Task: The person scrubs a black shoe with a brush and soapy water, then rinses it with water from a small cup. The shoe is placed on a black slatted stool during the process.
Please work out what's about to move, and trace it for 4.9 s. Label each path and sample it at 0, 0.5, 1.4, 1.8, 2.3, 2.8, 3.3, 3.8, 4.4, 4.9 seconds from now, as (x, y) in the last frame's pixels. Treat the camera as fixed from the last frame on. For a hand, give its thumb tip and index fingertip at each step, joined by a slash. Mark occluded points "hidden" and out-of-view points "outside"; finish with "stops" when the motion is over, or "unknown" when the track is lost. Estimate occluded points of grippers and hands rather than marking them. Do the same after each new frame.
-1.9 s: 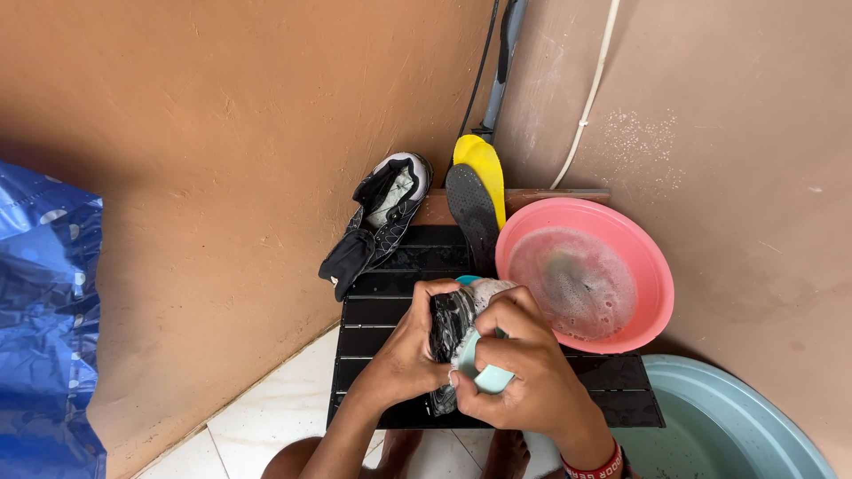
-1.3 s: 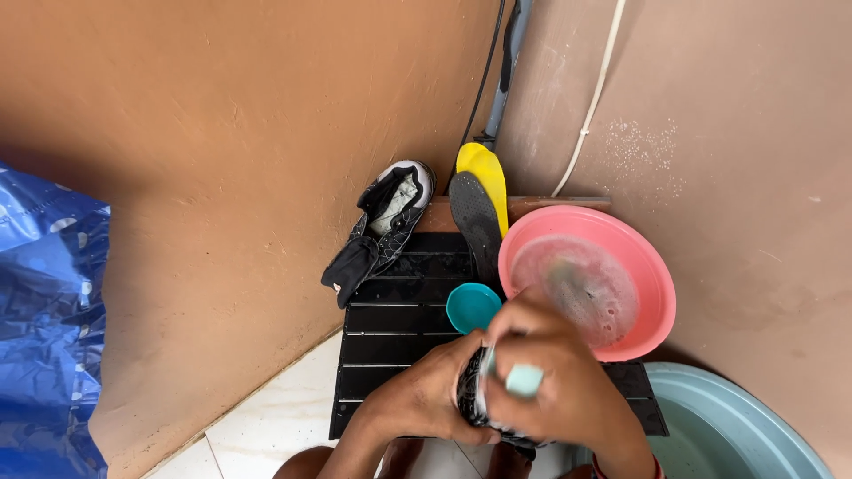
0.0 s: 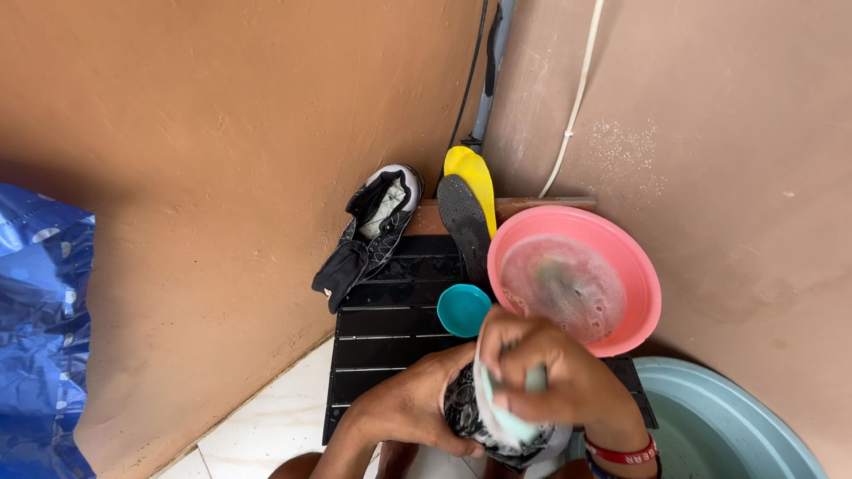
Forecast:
black shoe with grey collar: (482, 410) (493, 391) (455, 335) (444, 328) (431, 322) (426, 325) (414, 320) (417, 314) (414, 316) (421, 322)
pale green scrub brush: (509, 397) (513, 329) (485, 352) (483, 324) (456, 346) (492, 318) (452, 336) (445, 355) (447, 379) (459, 367)
left hand: (477, 453)/(504, 374) (480, 431)/(491, 345) (469, 380)/(461, 302) (460, 358)/(440, 282) (418, 299)/(417, 283) (401, 294)/(401, 279) (403, 292)/(386, 283) (403, 288)/(385, 295) (407, 287)/(387, 286) (413, 297)/(398, 285)
right hand: (486, 399)/(528, 404) (498, 308)/(528, 334) (453, 364)/(488, 358) (453, 330)/(476, 323) (432, 366)/(455, 358) (469, 314)/(489, 330) (436, 347)/(446, 339) (433, 374)/(450, 369) (432, 401)/(439, 394) (447, 377)/(464, 384)

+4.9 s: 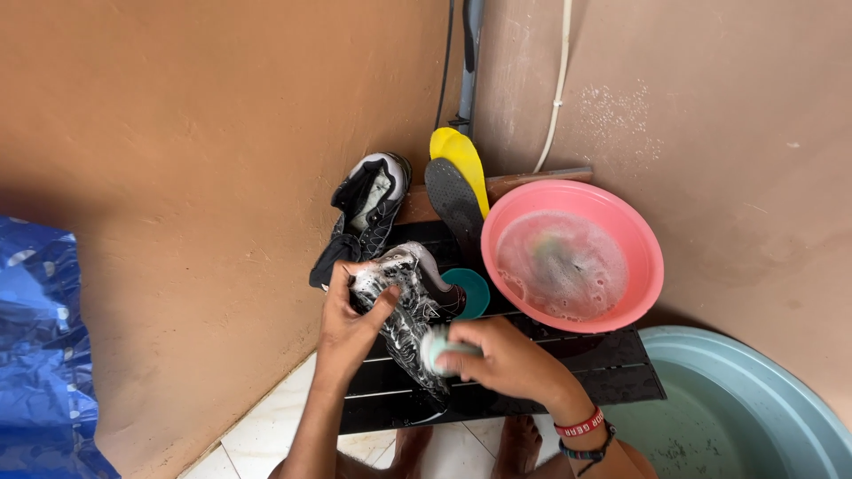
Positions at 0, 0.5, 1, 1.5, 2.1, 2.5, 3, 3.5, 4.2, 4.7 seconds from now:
black shoe with grey collar: (406, 309) (406, 311) (362, 292) (365, 286) (362, 286) (367, 285) (354, 297) (338, 296) (397, 299) (420, 318)
pale green scrub brush: (446, 351) (456, 306) (507, 289) (560, 318) (546, 284) (545, 291) (545, 291) (545, 291) hidden hidden
small teal cup: (465, 293) (465, 293) (465, 293) (465, 293) (465, 293) (465, 293) (445, 301) (424, 287) (446, 260) (432, 268)
left hand: (395, 285)/(380, 273) (417, 318)/(381, 274) (353, 295)/(317, 259) (369, 298)/(318, 255) (372, 296)/(335, 256) (372, 289)/(334, 254) (358, 302)/(329, 262) (308, 297)/(312, 261) (416, 327)/(390, 266) (436, 342)/(423, 277)
right hand: (437, 362)/(455, 368) (448, 312)/(454, 313) (516, 274)/(510, 287) (538, 311)/(549, 304) (540, 285)/(548, 270) (484, 299)/(483, 288) (470, 305)/(483, 284) (457, 296)/(468, 269) (513, 254)/(510, 235) (510, 267)/(511, 229)

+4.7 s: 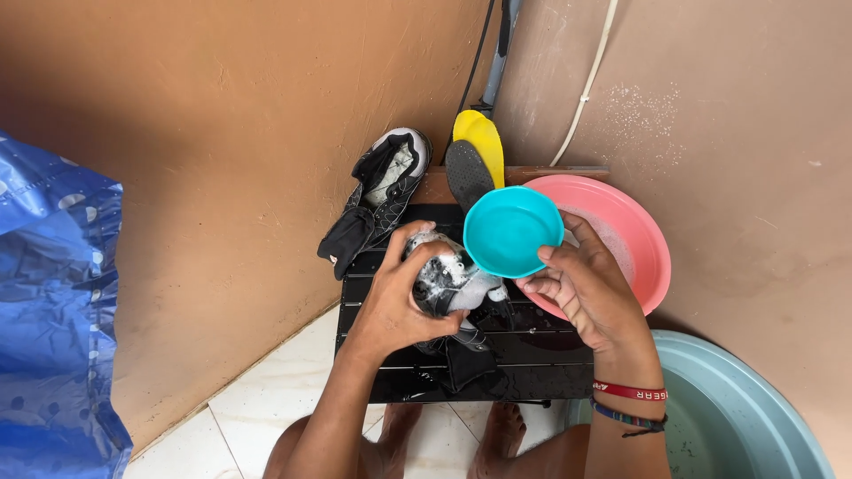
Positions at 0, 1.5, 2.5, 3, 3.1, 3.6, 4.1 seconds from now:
black shoe with grey collar: (447, 293) (451, 270) (456, 299) (469, 283) (468, 286) (455, 293) (449, 294)
small teal cup: (513, 232) (511, 240) (496, 229) (531, 212) (533, 214) (528, 217) (517, 219)
left hand: (461, 318)/(454, 253) (469, 284)/(457, 262) (482, 302)/(455, 238) (470, 309)/(459, 242) (469, 313)/(455, 247) (428, 300)/(450, 246) (405, 285)/(442, 246)
right hand: (541, 251)/(541, 215) (537, 268)/(550, 220) (520, 261)/(541, 209) (546, 248)/(587, 200) (547, 252)/(589, 200) (542, 254)/(576, 201) (521, 262)/(558, 206)

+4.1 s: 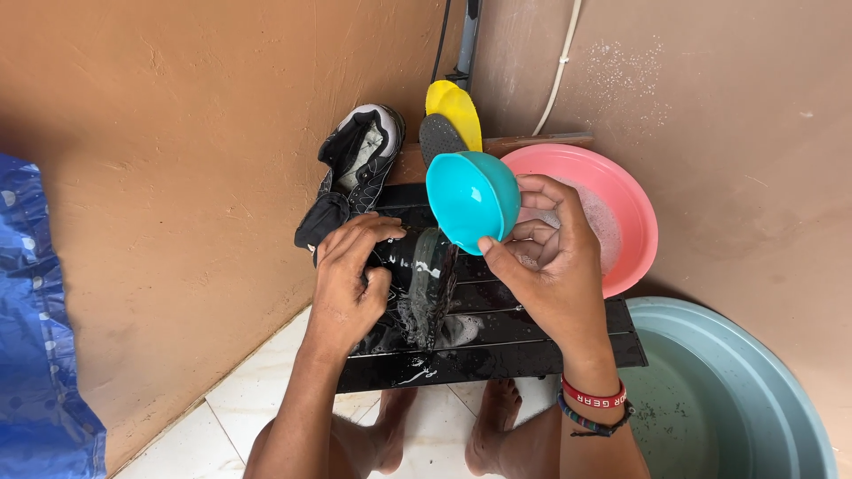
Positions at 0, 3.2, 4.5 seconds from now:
black shoe with grey collar: (418, 282) hidden (341, 297)
small teal cup: (473, 201) (498, 332) (441, 280)
right hand: (487, 245)/(524, 182) (522, 334)/(499, 318) (479, 274)/(474, 258)

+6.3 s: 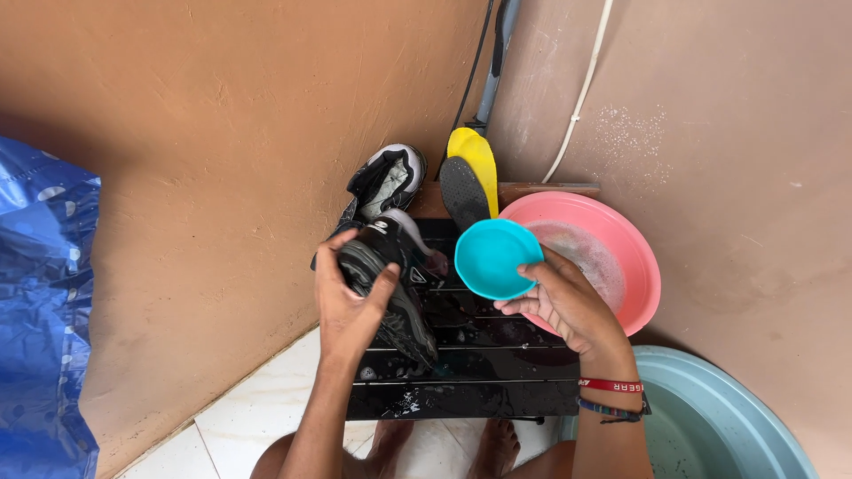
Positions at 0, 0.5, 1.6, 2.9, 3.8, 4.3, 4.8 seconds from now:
black shoe with grey collar: (391, 282) (357, 272) (345, 252) (431, 266) (421, 265) (393, 251) (401, 255)
small teal cup: (498, 259) (486, 361) stops
left hand: (393, 270)/(353, 232) (338, 247)/(288, 239) (305, 248)/(258, 234) (438, 282)/(404, 241) (427, 281)/(386, 242) (405, 254)/(354, 224) (391, 258)/(356, 208)
right hand: (522, 268)/(510, 249) (508, 348)/(490, 329) (457, 287)/(450, 260) (446, 280)/(439, 280) (454, 257)/(445, 257) (445, 255)/(439, 229) (417, 289)/(422, 263)

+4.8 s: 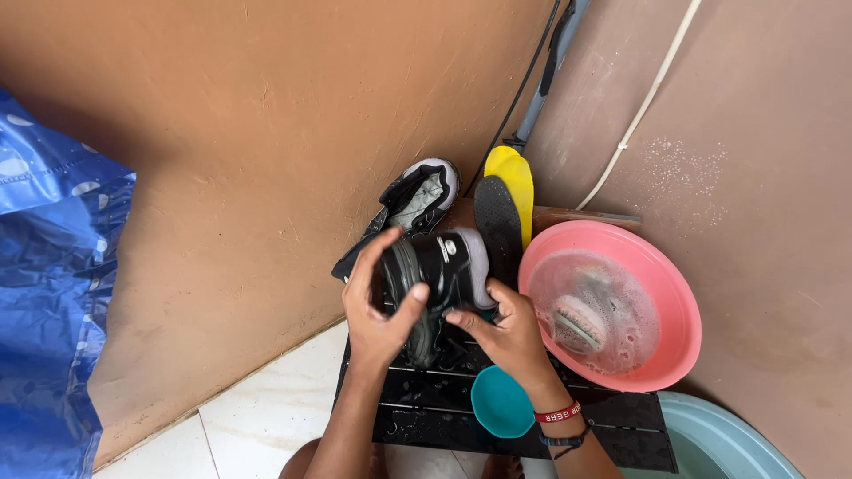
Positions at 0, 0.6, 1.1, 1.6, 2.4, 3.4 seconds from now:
black shoe with grey collar: (434, 282) (496, 245) (478, 244) (464, 240) (435, 260) (466, 257)
left hand: (427, 288)/(394, 229) (463, 329)/(431, 262) (449, 323)/(419, 281) (446, 319)/(430, 275) (416, 307)/(391, 256) (442, 276)/(423, 246)
right hand: (446, 317)/(453, 290) (495, 257)/(508, 252) (471, 250)/(494, 240) (466, 234)/(487, 226) (405, 301)/(426, 272) (498, 194)/(519, 173)

